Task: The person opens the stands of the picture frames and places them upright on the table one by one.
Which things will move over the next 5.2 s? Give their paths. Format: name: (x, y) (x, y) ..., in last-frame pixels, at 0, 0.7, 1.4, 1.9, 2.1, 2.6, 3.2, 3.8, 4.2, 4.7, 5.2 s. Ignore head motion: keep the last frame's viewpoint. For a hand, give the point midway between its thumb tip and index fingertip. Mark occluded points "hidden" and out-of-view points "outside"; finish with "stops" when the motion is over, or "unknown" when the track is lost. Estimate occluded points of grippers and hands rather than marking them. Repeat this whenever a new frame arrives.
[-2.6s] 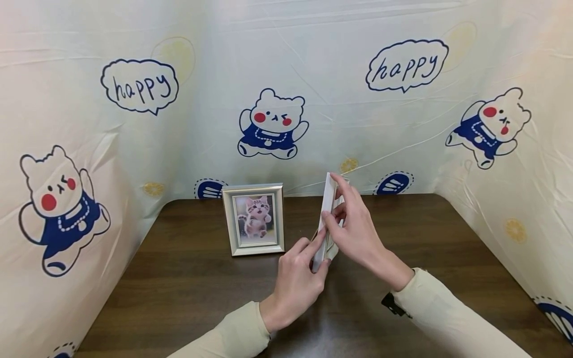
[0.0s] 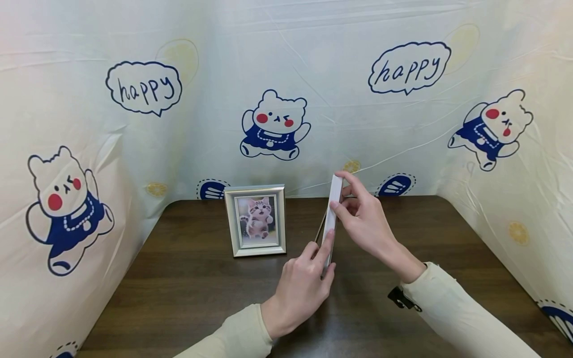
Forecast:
left hand: (327, 248) (329, 249) (307, 231) (309, 229) (309, 231) (311, 233) (311, 233) (310, 233) (308, 233) stops

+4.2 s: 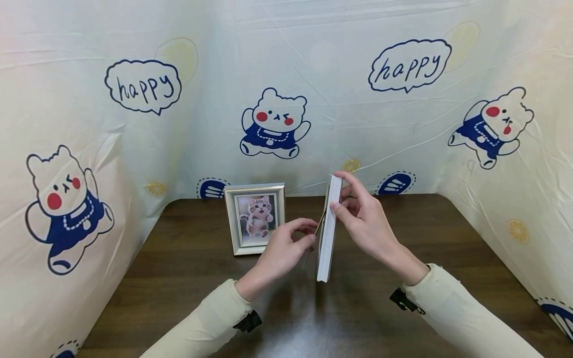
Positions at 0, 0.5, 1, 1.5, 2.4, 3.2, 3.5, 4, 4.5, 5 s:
left hand: (309, 232) (307, 230) (305, 229) (302, 226) (301, 227) (303, 226) (302, 225) (310, 232) (327, 250) (327, 249)

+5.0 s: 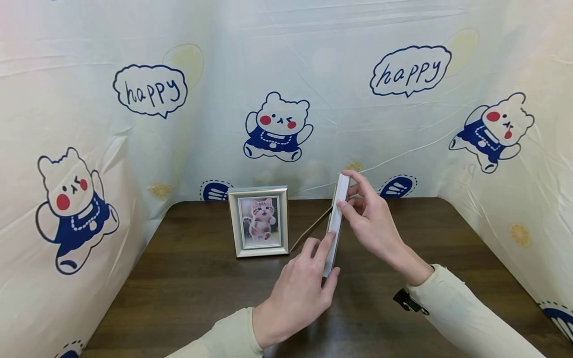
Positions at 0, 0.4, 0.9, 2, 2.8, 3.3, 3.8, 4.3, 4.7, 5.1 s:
left hand: (329, 250) (330, 248) (330, 245) (327, 242) (326, 241) (323, 240) (322, 241) (320, 241) stops

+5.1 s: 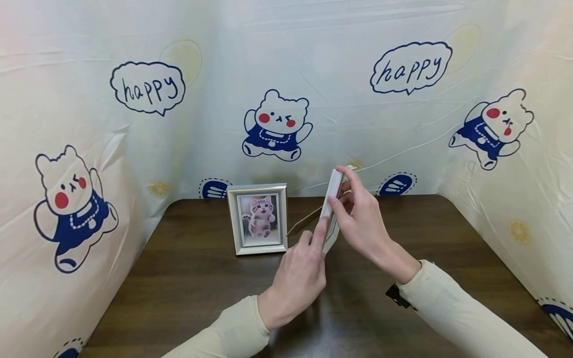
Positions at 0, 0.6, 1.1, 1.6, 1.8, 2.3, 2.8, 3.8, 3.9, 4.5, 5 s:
left hand: (317, 237) (315, 235) (314, 235) (313, 235) (312, 234) (312, 233) (310, 229) (300, 227) stops
right hand: (323, 183) (321, 183) (321, 184) (317, 186) (316, 186) (318, 188) (325, 190) (352, 192) (352, 192) (353, 194) (352, 198)

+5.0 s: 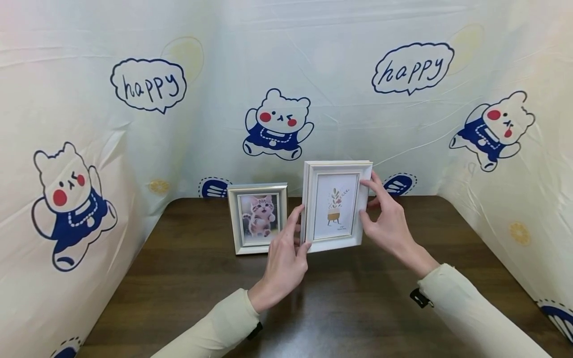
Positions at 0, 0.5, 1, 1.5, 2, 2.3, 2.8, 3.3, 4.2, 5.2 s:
white picture frame with plant print: (336, 206) (335, 207) (336, 207) (338, 209) (338, 211) (339, 213) (339, 214) stops
right hand: (354, 198) (354, 200) (355, 201) (357, 203) (356, 207) (356, 208) (356, 211) (356, 213) stops

